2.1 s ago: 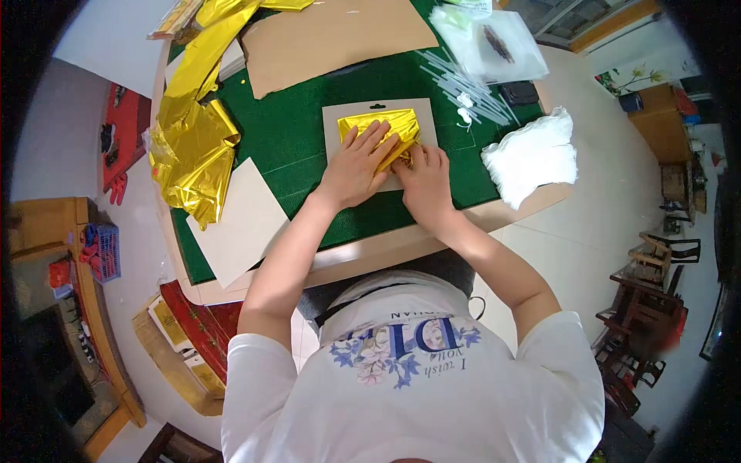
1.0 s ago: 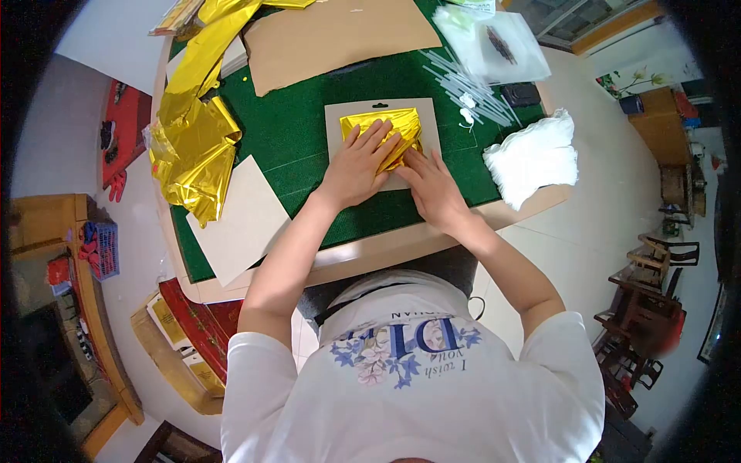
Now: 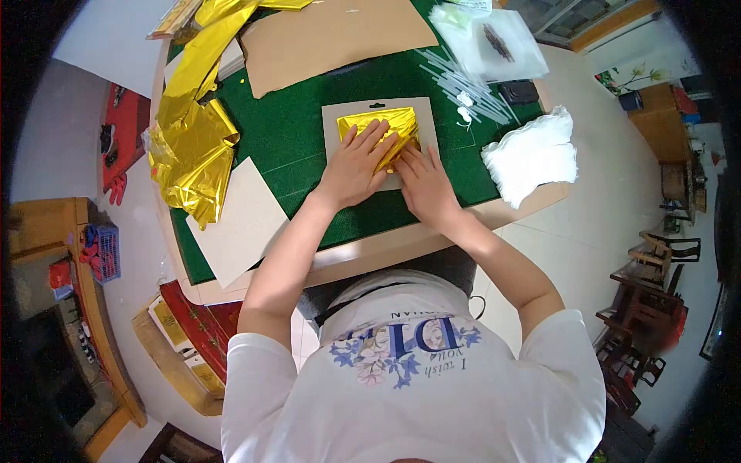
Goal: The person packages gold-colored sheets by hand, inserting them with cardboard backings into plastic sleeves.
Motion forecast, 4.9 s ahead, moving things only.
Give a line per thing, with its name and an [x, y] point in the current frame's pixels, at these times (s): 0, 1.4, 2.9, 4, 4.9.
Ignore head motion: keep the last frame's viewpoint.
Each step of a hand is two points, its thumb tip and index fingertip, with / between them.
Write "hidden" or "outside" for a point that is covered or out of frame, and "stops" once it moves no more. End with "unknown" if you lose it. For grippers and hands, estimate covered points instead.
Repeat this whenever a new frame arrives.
small white string bundle: [464, 115] [464, 115] [464, 115] [448, 121] hidden
right hand: [407, 184]/[395, 159] [407, 176]/[401, 151] [412, 183]/[388, 161] [456, 132]/[458, 129] [407, 179]/[401, 168]

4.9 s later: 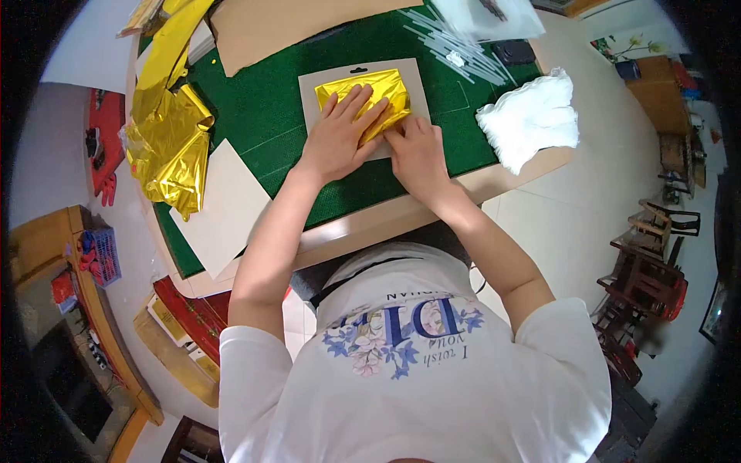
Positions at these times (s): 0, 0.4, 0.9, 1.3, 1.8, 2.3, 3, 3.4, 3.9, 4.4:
left hand: [379, 137]/[384, 102] [383, 134]/[387, 104] [380, 135]/[392, 108] [378, 142]/[390, 113] [372, 130]/[372, 99] [378, 125]/[371, 90] [367, 124]/[339, 88] [345, 119]/[315, 87] [370, 122]/[359, 89] [373, 124]/[358, 89]
right hand: [396, 147]/[388, 136] [412, 159]/[399, 142] [418, 143]/[402, 118] [389, 104]/[385, 78] [396, 110]/[392, 81] [381, 106]/[376, 80] [373, 111]/[371, 80] [373, 110]/[375, 78] [377, 108]/[376, 77] [411, 108]/[411, 79]

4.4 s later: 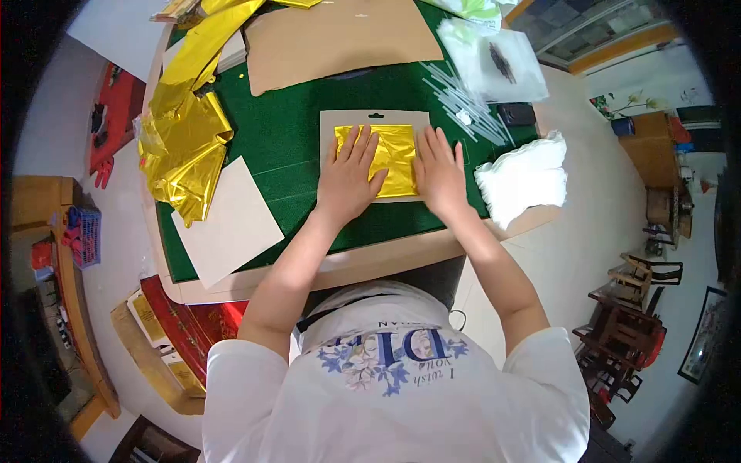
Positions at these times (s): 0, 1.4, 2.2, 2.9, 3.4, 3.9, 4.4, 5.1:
clear plastic sleeve with printed text: hidden [373, 69] [349, 69] stops
right hand: [418, 159]/[422, 133] [412, 88]/[412, 83] [438, 187]/[422, 172] [436, 187]/[419, 170] [427, 182]/[414, 160] [409, 194]/[406, 168] [445, 159]/[442, 146] [425, 181]/[420, 173]

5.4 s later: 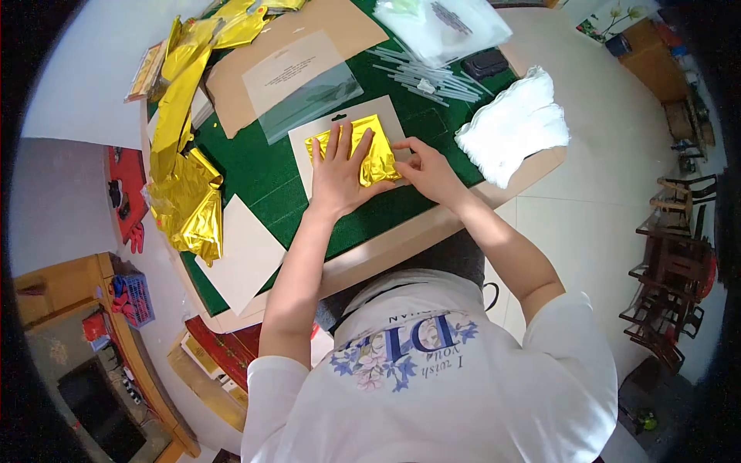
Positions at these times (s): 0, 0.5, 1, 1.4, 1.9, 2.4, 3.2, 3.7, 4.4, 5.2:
left hand: [392, 185]/[368, 132] [388, 183]/[371, 132] [388, 184]/[371, 132] [388, 183]/[371, 131] [384, 175]/[375, 135] [381, 169]/[376, 136] [381, 170]/[376, 136] [382, 170]/[376, 136] [383, 173]/[377, 136] [388, 176]/[377, 135]
right hand: [398, 166]/[395, 149] [411, 161]/[396, 151] [420, 158]/[398, 146] [424, 165]/[393, 149] [409, 159]/[386, 151] [425, 177]/[386, 157] [429, 177]/[390, 169] [421, 176]/[381, 164] [421, 191]/[395, 176] [434, 181]/[407, 172]

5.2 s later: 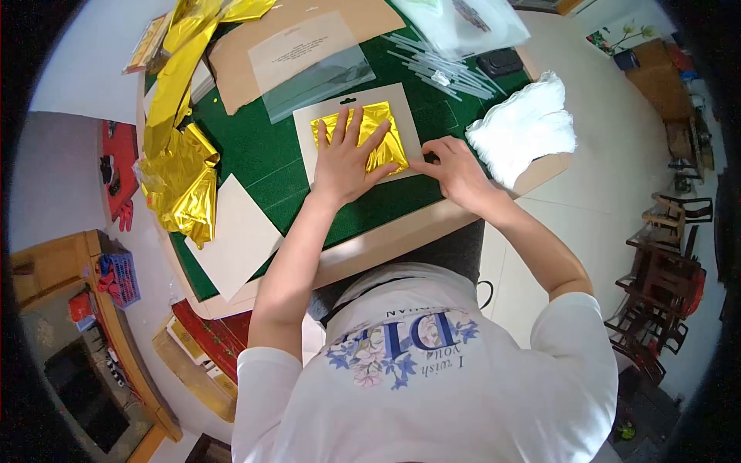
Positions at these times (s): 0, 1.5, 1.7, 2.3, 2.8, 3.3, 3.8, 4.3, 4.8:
right hand: [442, 174]/[416, 163] [419, 172]/[391, 149] [418, 164]/[397, 146] [428, 177]/[395, 154] [415, 179]/[392, 162] [414, 170]/[390, 147] [424, 162]/[403, 141] [425, 181]/[403, 168] [430, 152]/[402, 134]

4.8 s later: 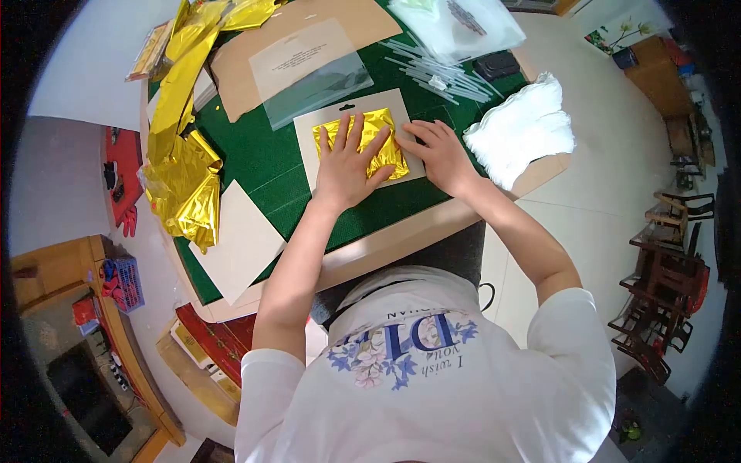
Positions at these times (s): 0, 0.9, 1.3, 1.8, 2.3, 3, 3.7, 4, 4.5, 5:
right hand: [428, 155]/[401, 139] [436, 162]/[402, 151] [422, 187]/[403, 154] [337, 131]/[340, 94] [363, 127]/[362, 95] [410, 164]/[410, 160] [411, 152]/[410, 151] [407, 155]/[406, 159] [404, 162]/[406, 163] [411, 171]/[415, 167]

